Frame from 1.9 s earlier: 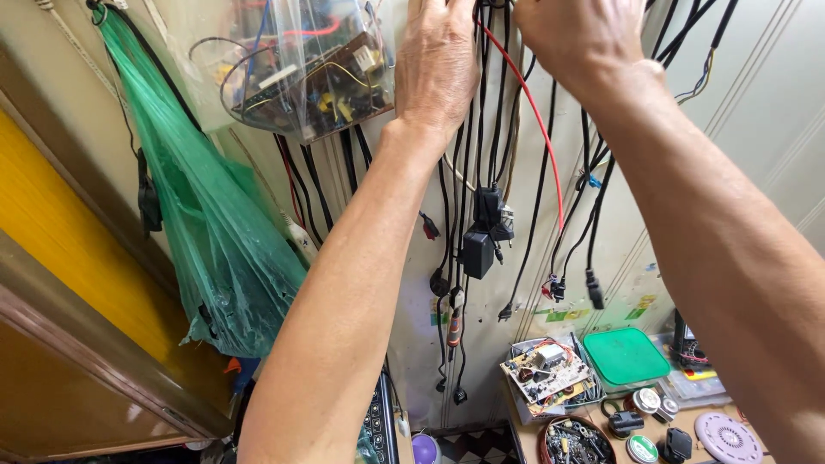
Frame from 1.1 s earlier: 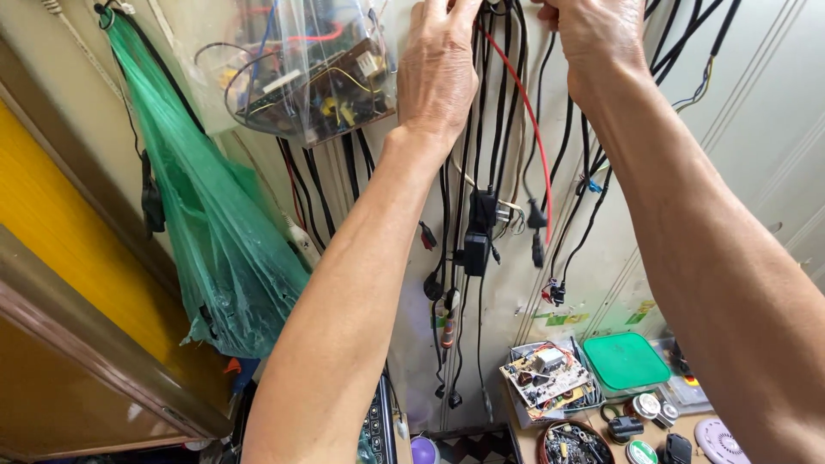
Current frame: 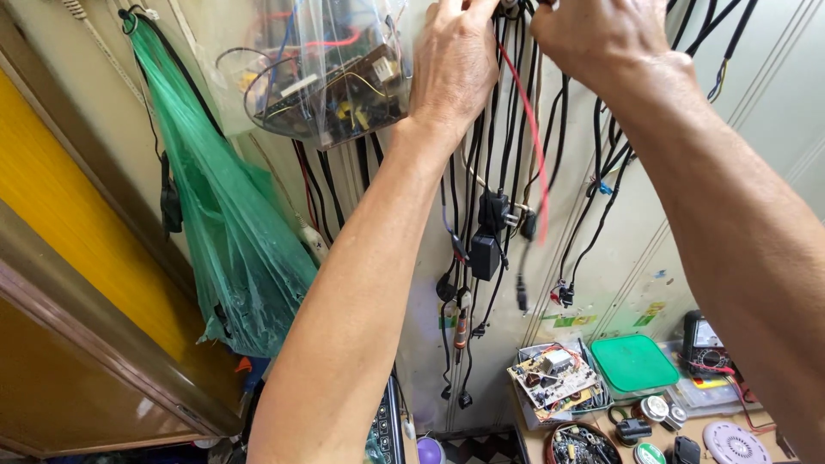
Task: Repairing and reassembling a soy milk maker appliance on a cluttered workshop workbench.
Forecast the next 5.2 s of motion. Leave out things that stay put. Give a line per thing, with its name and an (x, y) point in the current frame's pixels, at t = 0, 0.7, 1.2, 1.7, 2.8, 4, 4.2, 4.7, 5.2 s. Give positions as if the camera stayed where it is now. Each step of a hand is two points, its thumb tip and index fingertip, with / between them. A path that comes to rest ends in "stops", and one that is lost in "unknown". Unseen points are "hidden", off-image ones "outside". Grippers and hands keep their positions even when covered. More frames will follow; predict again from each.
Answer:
black power cord: (557, 135) (578, 136) (511, 73) (427, 190) (517, 398) outside hidden outside outside
left hand: (477, 22)/outside (515, 34)/outside (514, 92)/(506, 46) (473, 218)/(476, 174) (381, 402)/(382, 396) outside unknown
right hand: outside/(560, 11) (554, 3)/(554, 14) (507, 58)/(508, 16) (447, 199)/(436, 180) outside/(642, 449) unknown

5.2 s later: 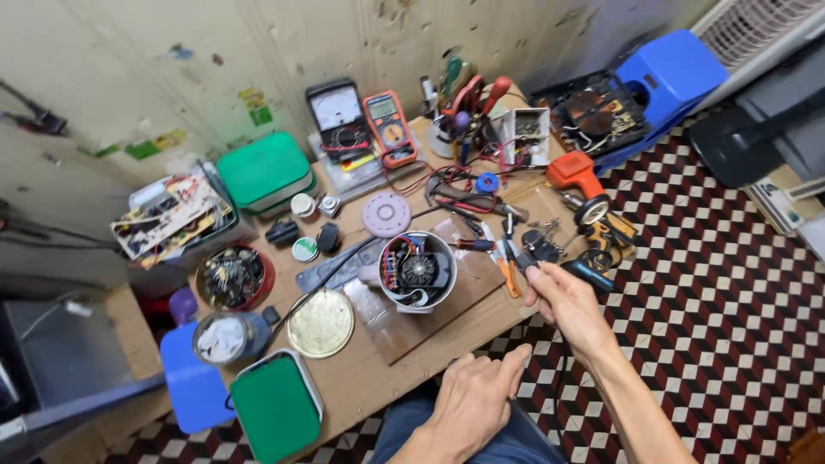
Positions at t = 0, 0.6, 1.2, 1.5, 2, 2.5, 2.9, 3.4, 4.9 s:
black power cord: (562, 348) (512, 207) (498, 171) (486, 157) (469, 143) (461, 147) (456, 152) (460, 158) (465, 177)
white soy milk maker: (416, 272) (416, 272) (395, 275) (396, 272) (392, 295) (396, 303) (396, 304) (399, 296) (399, 266)
left hand: (510, 380)/(517, 351) (497, 252)/(490, 238) (451, 253)/(372, 280) (445, 244)/(359, 257) (433, 304)/(345, 294) (435, 318)/(348, 310) (435, 323)/(346, 315) (438, 317)/(348, 299) (441, 269)/(357, 262)
right hand: (531, 275)/(524, 281) (516, 150)/(511, 130) (437, 213)/(421, 209) (434, 230)/(427, 233) (435, 247)/(424, 238) (435, 255)/(421, 243) (432, 261)/(417, 249) (430, 262)/(415, 261) (432, 235)/(409, 228)

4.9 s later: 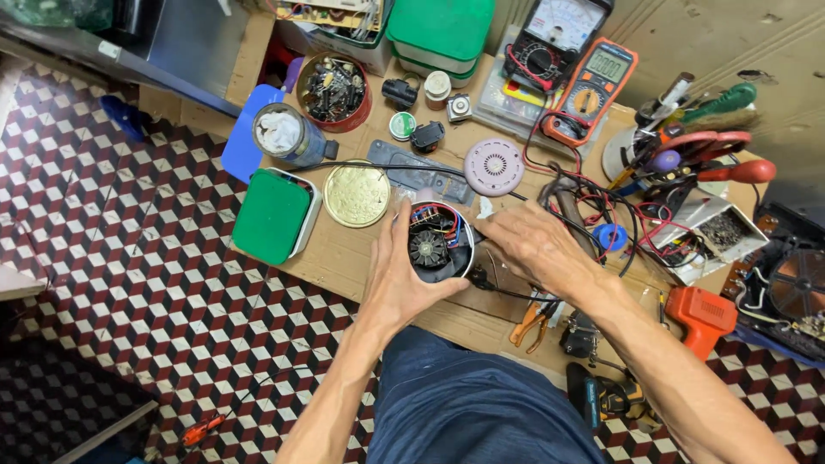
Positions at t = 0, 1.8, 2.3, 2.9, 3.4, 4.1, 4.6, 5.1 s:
black power cord: (593, 245) (630, 324) (632, 325) (596, 305) (612, 330) (634, 345) (632, 337) (617, 329)
white soy milk maker: (438, 241) (464, 260) stops
right hand: (492, 253)/(477, 225) (806, 275)/(806, 271) (742, 254)/(736, 237) (685, 278)/(686, 257) (699, 235)/(706, 233) (765, 234)/(772, 224) (710, 229)/(709, 216) (698, 231)/(700, 225)

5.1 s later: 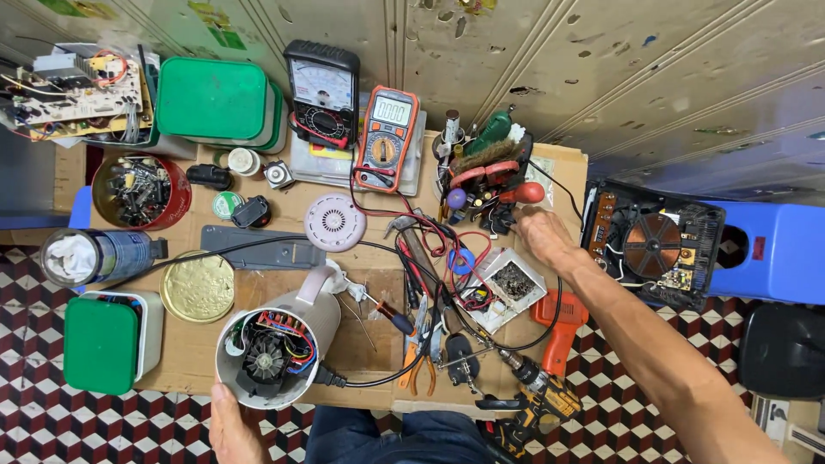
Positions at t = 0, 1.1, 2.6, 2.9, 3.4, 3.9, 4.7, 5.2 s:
black power cord: (483, 335) (477, 338) (435, 348) stops
helping-hands magnifier stand: (469, 370) (469, 370) (473, 382) (471, 393) (453, 377) stops
left hand: (214, 390)/(226, 360) (212, 392)/(227, 361) (162, 386)/(182, 347) (149, 362)/(174, 330) (163, 344)/(192, 312) (199, 359)/(228, 328) (202, 364)/(228, 330) (203, 366)/(227, 330)
right hand: (518, 229)/(519, 222) (525, 231)/(525, 234) (467, 395)/(475, 387) (480, 401)/(481, 397) (313, 454)/(340, 416) (284, 426)/(303, 379) (297, 417)/(315, 371) (297, 406)/(302, 380)

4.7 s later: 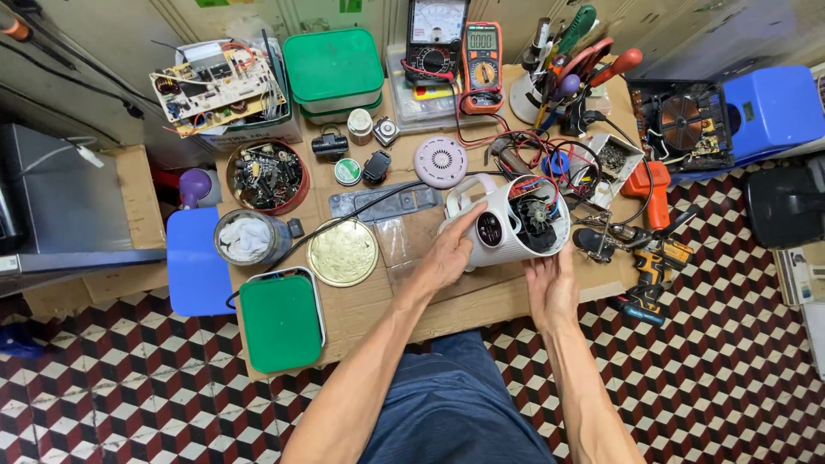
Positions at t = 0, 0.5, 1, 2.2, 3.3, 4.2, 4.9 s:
left hand: (465, 242)/(484, 204) (472, 238)/(481, 206) (478, 227)/(482, 206) (478, 218)/(483, 206) stops
right hand: (571, 242)/(548, 227) (554, 247)/(541, 236) stops

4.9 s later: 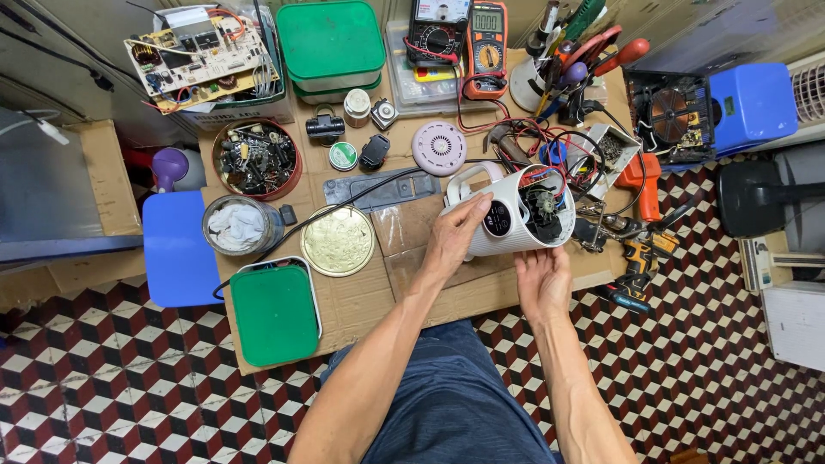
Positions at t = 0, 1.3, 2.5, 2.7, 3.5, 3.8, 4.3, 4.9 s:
white soy milk maker: (512, 211) (513, 212) (518, 212) (519, 214) (513, 223) (512, 226) (509, 231) (500, 240)
left hand: (486, 205)/(491, 195) (487, 206)/(491, 196) (486, 201)/(492, 194) (483, 192)/(483, 182) (496, 191)/(490, 172) (496, 194)/(487, 176) (491, 197)/(484, 177) (482, 203)/(474, 180)
right hand: (559, 240)/(542, 230) (558, 242)/(542, 229) (556, 241)/(541, 229) (557, 242)/(543, 227) (559, 245)/(545, 225) (555, 249)/(540, 229) (547, 254)/(532, 234) (538, 259)/(520, 240)

